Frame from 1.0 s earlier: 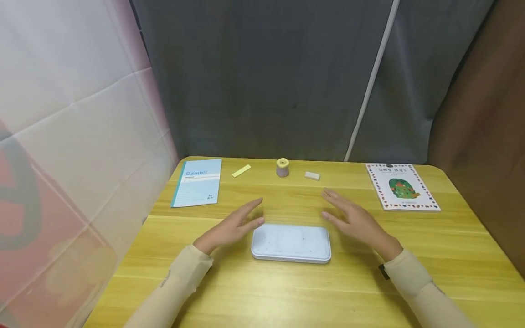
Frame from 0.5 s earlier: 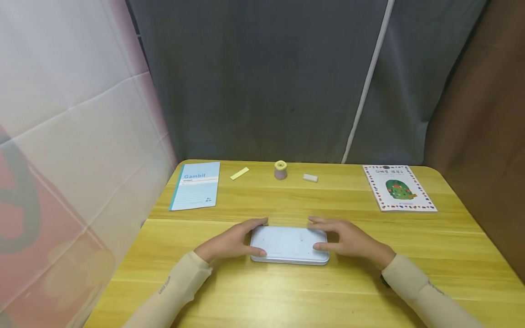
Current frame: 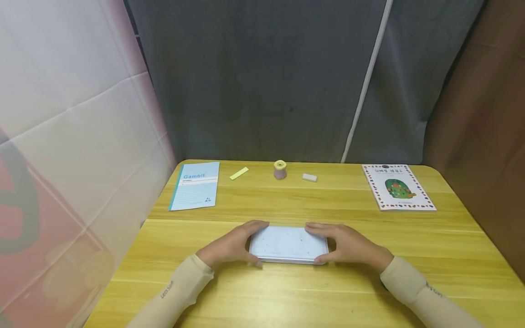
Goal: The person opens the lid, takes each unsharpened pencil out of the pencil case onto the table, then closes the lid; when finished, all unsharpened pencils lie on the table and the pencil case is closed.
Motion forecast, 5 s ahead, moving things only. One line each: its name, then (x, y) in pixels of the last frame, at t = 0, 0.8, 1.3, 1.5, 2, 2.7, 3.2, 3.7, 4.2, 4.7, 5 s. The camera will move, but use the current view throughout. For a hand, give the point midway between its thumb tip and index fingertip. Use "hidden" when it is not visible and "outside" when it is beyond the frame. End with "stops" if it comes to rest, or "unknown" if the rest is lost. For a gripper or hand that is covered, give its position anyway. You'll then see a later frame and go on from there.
light blue pencil case: (289, 245) (287, 245) (287, 244) (288, 245) (289, 243) (290, 232) (290, 233) (289, 230) (287, 225) stops
right hand: (298, 244) (298, 248) (299, 247) (300, 241) (304, 224) (303, 200) (301, 201) (299, 197) (308, 206) (306, 230) (303, 233)

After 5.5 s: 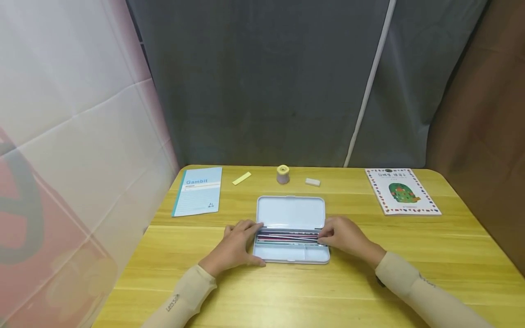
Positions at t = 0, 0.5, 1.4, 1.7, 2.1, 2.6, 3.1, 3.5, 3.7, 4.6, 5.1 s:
dark unsharpened pencil: (290, 236) (290, 234) (329, 221) (349, 218) (361, 226) (357, 230) stops
right hand: (307, 240) (306, 238) (348, 222) (368, 221) (380, 224) (374, 229) (371, 229) (334, 225) (319, 231) (306, 238) (307, 235)

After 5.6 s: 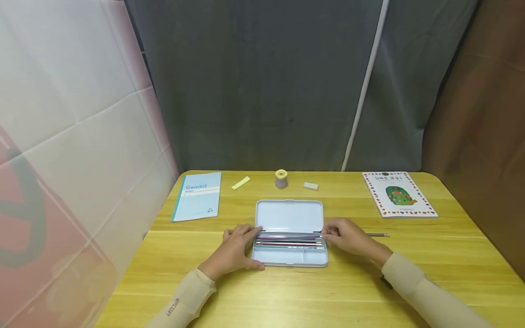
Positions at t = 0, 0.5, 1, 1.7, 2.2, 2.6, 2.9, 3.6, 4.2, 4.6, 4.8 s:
dark unsharpened pencil: (292, 238) (316, 236) (340, 237) (361, 243) stops
right hand: (311, 236) (337, 236) (361, 237) (381, 240) (380, 244) (377, 245) (361, 233) (313, 234) (308, 239) stops

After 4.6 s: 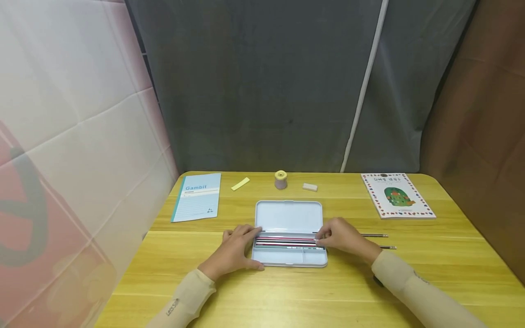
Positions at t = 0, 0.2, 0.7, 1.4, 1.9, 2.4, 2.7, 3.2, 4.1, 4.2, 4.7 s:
red unsharpened pencil: (287, 240) (287, 240) (287, 239) (288, 239) (309, 237) (335, 237) (350, 240) (368, 251) (364, 257) stops
right hand: (304, 241) (304, 241) (305, 242) (306, 241) (328, 237) (355, 239) (370, 241) (388, 251) (381, 259) stops

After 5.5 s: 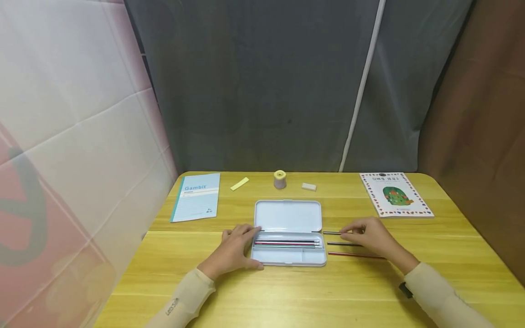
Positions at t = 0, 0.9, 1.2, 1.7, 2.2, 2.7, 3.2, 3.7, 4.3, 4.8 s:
dark unsharpened pencil: hidden (286, 242) (286, 241) (286, 239) (286, 240) (299, 236) (332, 239) (355, 249) (362, 259) (361, 261)
right hand: (329, 234) (304, 241) (303, 242) (305, 241) (303, 241) (316, 237) (350, 242) (376, 250) (383, 258) (379, 264)

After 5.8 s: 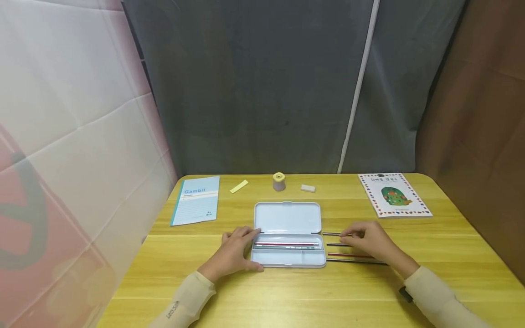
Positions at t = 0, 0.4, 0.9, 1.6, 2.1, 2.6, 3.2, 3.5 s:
dark unsharpened pencil: (287, 246) (287, 246) (287, 246) (286, 246) (286, 244) (296, 242) (327, 244) (345, 250)
right hand: (329, 237) (312, 237) (306, 244) (304, 244) (304, 243) (313, 242) (343, 246) (362, 251)

